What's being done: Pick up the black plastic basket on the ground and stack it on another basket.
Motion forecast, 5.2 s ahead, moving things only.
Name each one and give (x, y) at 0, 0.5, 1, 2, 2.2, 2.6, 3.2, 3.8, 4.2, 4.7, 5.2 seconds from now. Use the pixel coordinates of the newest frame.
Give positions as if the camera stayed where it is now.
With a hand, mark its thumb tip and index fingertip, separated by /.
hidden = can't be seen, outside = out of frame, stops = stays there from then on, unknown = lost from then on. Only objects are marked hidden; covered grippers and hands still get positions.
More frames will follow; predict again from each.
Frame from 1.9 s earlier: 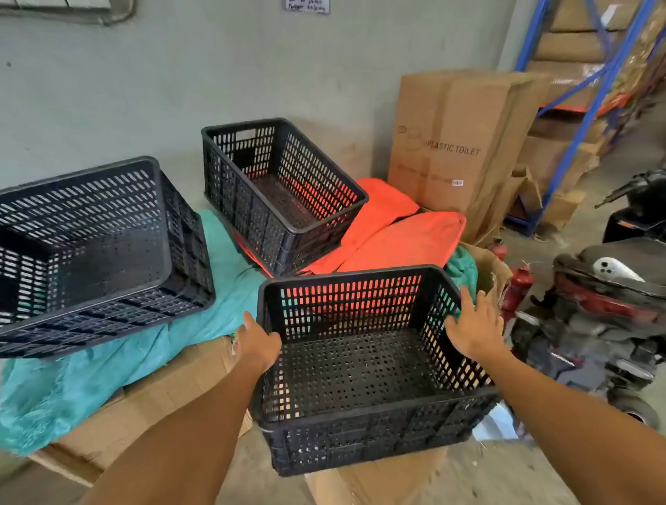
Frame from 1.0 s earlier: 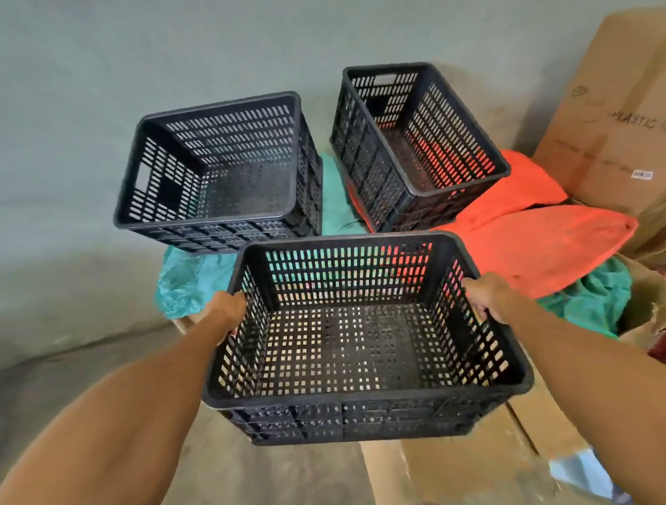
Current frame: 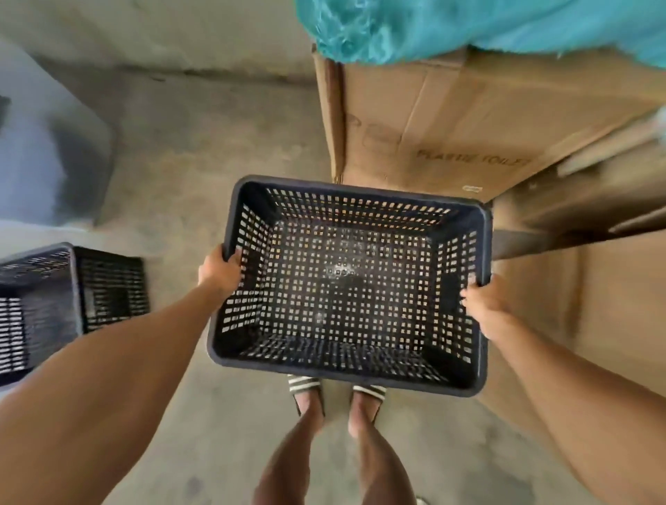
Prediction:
black plastic basket: (350, 285) (352, 272) (349, 272) hidden hidden hidden (355, 330) hidden hidden hidden hidden
black plastic basket: hidden hidden hidden outside outside outside outside (337, 283) (354, 272) (355, 277) (354, 281)
left hand: (237, 250)/(231, 250) (268, 256)/(267, 256) (267, 258)/(254, 241) unknown
right hand: (469, 282)/(472, 286) (435, 278)/(439, 281) (433, 280)/(453, 270) unknown

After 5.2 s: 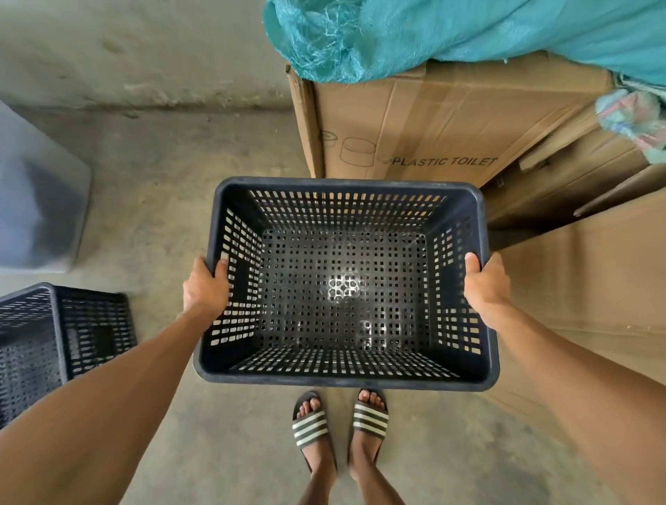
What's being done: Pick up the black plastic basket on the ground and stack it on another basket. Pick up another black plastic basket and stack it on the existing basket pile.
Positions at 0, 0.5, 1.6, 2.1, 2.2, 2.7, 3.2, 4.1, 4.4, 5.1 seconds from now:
black plastic basket: (347, 284) (341, 350) stops
black plastic basket: hidden hidden hidden outside outside outside outside (404, 112) (363, 248) (345, 276)
left hand: (222, 259)/(214, 267) (251, 270)/(227, 228) unknown
right hand: (469, 254)/(488, 256) (446, 262)/(482, 227) unknown

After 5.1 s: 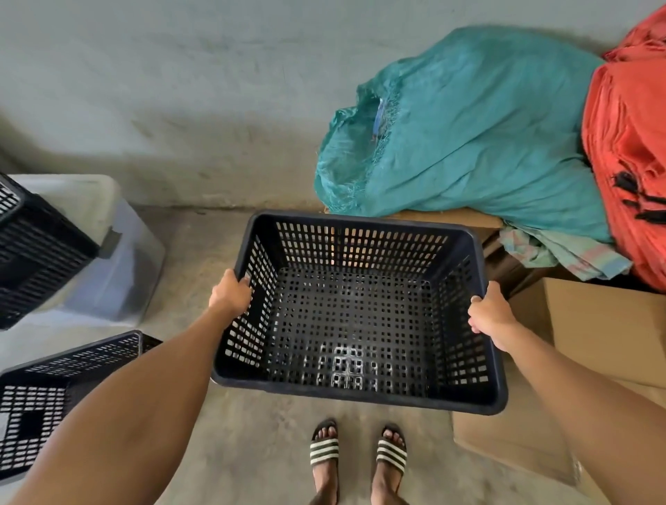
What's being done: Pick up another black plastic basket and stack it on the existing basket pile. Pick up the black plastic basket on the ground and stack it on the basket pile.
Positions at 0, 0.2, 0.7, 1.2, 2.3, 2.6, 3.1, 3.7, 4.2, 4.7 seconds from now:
left hand: (245, 276)/(240, 281) (244, 280)/(241, 287) (249, 277)/(244, 284) (266, 255)/(243, 220) (267, 284)/(245, 247) (252, 280)/(232, 250) (70, 398)/(40, 382) outside outside (1, 430)/outside
right hand: (474, 302)/(479, 288) (476, 296)/(485, 284) (481, 307)/(493, 296) (481, 254)/(516, 228) (467, 298)/(493, 266) (412, 275)/(426, 239) (200, 324)/(198, 285) (40, 408)/(60, 373) (67, 380)/(91, 362) (132, 378)/(150, 374)

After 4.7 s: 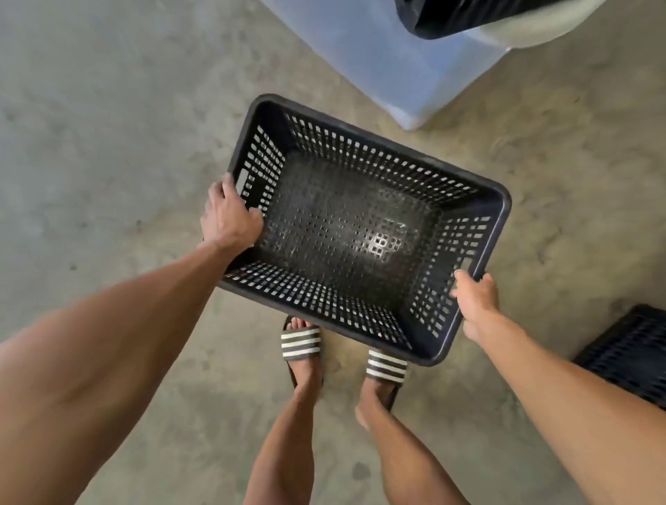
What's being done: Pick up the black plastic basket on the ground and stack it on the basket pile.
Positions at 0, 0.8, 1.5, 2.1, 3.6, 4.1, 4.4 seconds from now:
black plastic basket: (359, 229) (388, 276) hidden hidden hidden hidden hidden
left hand: (251, 212)/(228, 179) (200, 210)/(197, 214) unknown
right hand: (457, 273)/(468, 274) (586, 302)/(578, 304) unknown

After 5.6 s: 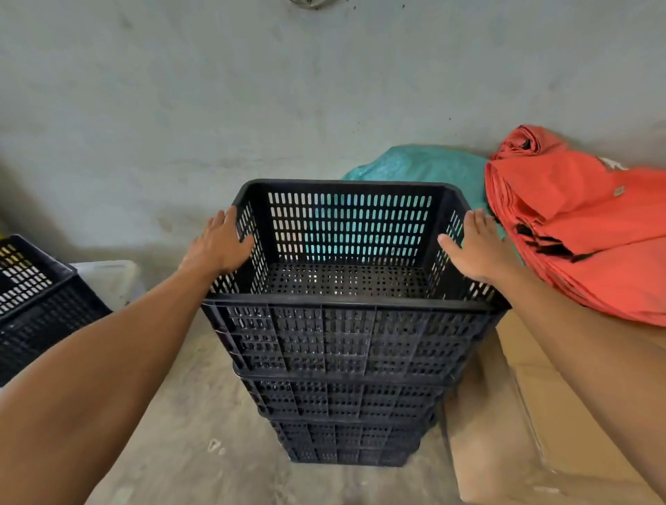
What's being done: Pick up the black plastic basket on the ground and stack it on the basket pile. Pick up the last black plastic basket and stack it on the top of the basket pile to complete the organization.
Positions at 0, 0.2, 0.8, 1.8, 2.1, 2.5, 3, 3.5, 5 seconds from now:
black plastic basket: (42, 302) (42, 302) (42, 302) (42, 302) (42, 302) (26, 306) (44, 320) (48, 322) outside
left hand: (251, 235)/(230, 205) (254, 233)/(234, 206) (250, 244)/(236, 219) outside outside outside outside outside outside
right hand: (439, 235)/(470, 212) (442, 220)/(469, 198) (406, 239)/(427, 223) outside/(28, 286) (14, 295)/(46, 294) (34, 283)/(59, 290) (36, 305)/(49, 301) (31, 312)/(31, 312) outside

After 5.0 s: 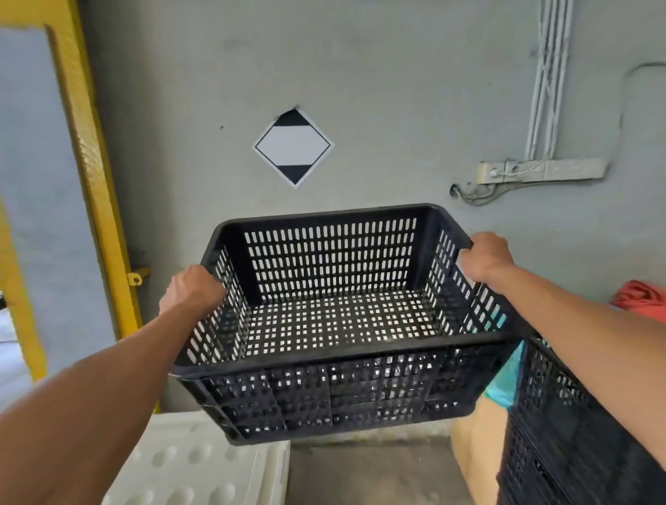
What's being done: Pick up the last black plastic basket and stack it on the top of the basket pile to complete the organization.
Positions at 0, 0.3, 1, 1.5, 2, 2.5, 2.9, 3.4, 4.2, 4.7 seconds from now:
black plastic basket: (343, 323) (437, 281) outside outside outside outside outside outside outside outside
left hand: (208, 283)/(205, 290) (282, 229)/(287, 233) (526, 220)/(523, 217) (561, 243)/(560, 243) (564, 258)/(576, 257) (569, 259)/(581, 258) (581, 262)/(589, 262) (613, 270)/(581, 260) outside outside
right hand: (470, 252)/(467, 258) (586, 197)/(579, 200) outside outside outside outside outside outside outside outside

